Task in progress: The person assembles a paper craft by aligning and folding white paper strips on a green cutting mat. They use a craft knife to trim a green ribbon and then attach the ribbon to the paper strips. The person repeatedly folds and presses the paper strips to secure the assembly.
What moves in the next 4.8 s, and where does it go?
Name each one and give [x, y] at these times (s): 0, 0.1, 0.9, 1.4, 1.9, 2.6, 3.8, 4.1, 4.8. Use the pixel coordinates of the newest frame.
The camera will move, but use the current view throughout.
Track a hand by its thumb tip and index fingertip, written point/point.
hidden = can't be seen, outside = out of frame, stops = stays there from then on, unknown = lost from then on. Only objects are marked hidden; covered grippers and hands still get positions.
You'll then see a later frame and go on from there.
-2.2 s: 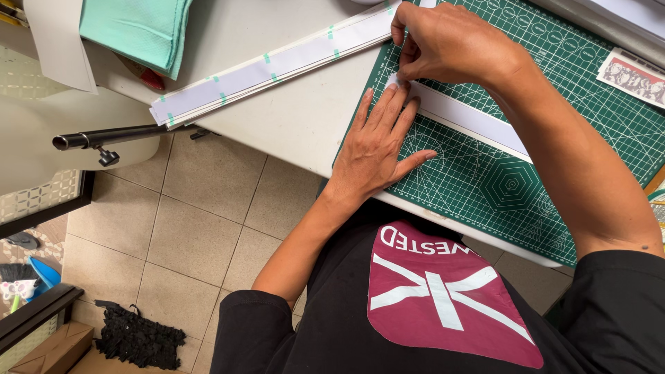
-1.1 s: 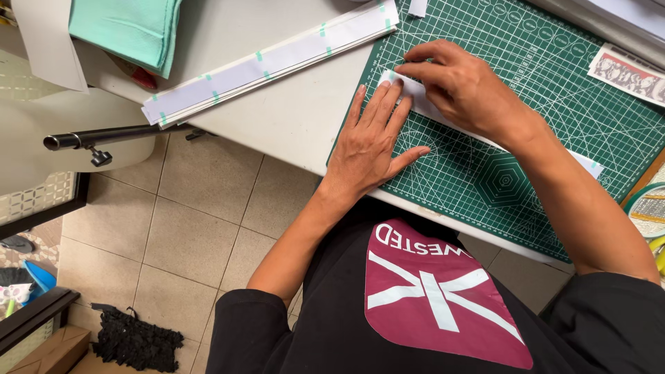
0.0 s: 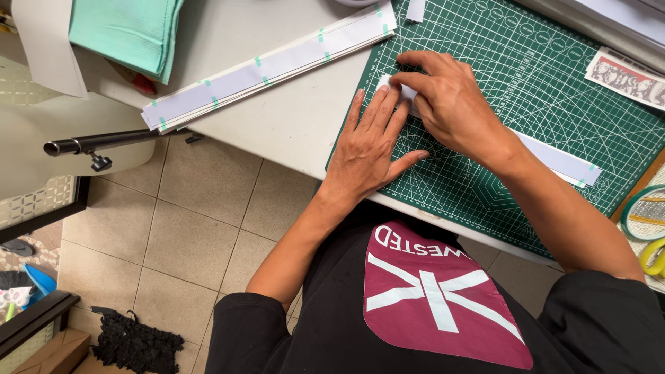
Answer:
left hand: [429, 157]/[405, 99] [429, 156]/[404, 98] [429, 156]/[404, 100] [425, 159]/[401, 108] [405, 150]/[379, 104] [383, 131]/[368, 89] [368, 122]/[365, 110] [380, 123]/[375, 121] [357, 122]/[372, 104]
right hand: [413, 91]/[394, 77] [413, 91]/[394, 78] [412, 89]/[393, 78] [405, 97]/[389, 79] [402, 98]/[386, 79] [408, 107]/[391, 85] [395, 118]/[414, 102] [397, 117]/[408, 100] [385, 81]/[387, 59]

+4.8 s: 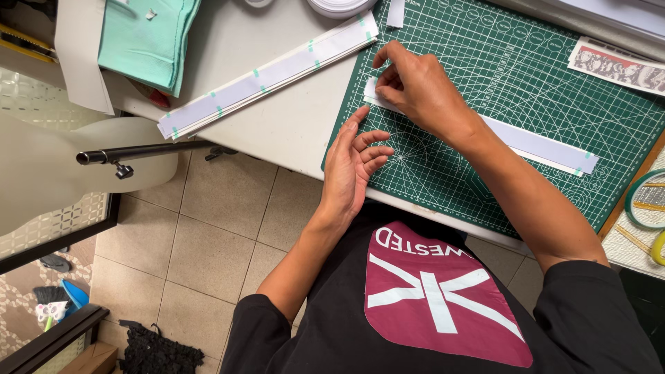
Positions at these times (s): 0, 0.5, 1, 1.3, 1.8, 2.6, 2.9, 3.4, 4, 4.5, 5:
left hand: [352, 124]/[368, 109] [354, 121]/[371, 108] [355, 125]/[370, 108] [356, 126]/[369, 107] [354, 128]/[370, 109] [358, 99]/[359, 90] [364, 89]/[364, 81] [364, 90]/[363, 83] [366, 89]/[364, 83] [362, 89]/[361, 84] [347, 86]/[346, 81]
right hand: [377, 85]/[377, 64] [376, 84]/[380, 63] [373, 85]/[379, 62] [375, 86]/[379, 62] [374, 86]/[379, 67] [377, 80]/[379, 68] [380, 81]/[380, 72] [371, 85]/[379, 72] [393, 107]/[373, 95] [386, 112]/[372, 94] [438, 186]/[438, 158]

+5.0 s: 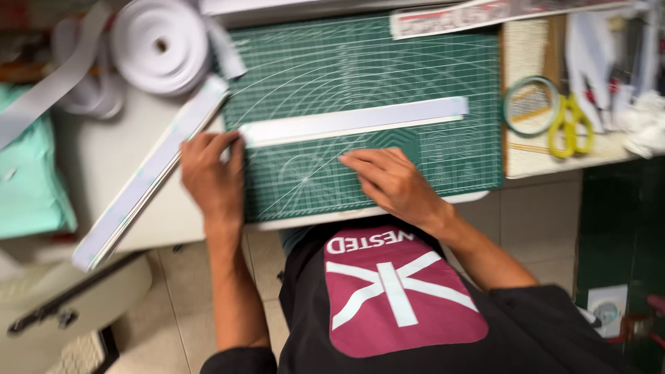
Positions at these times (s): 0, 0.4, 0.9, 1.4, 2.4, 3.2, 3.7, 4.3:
green tape roll: [531, 106] [531, 106] [527, 107] [424, 125] [379, 149] [378, 191] [368, 201] [376, 228]
left hand: [238, 138]/[235, 134] [355, 142]/[357, 133] [399, 153]/[404, 142] [430, 180]/[399, 81] [400, 177]/[385, 109] [399, 223]/[379, 155] [384, 228]/[374, 158] [383, 249]/[386, 182]
right hand: [360, 179]/[344, 158] [505, 144]/[517, 127] [510, 140]/[517, 132] [430, 164]/[435, 153] [394, 159]/[398, 136] [383, 164]/[389, 158] [379, 166]/[383, 160] [389, 184]/[383, 173]

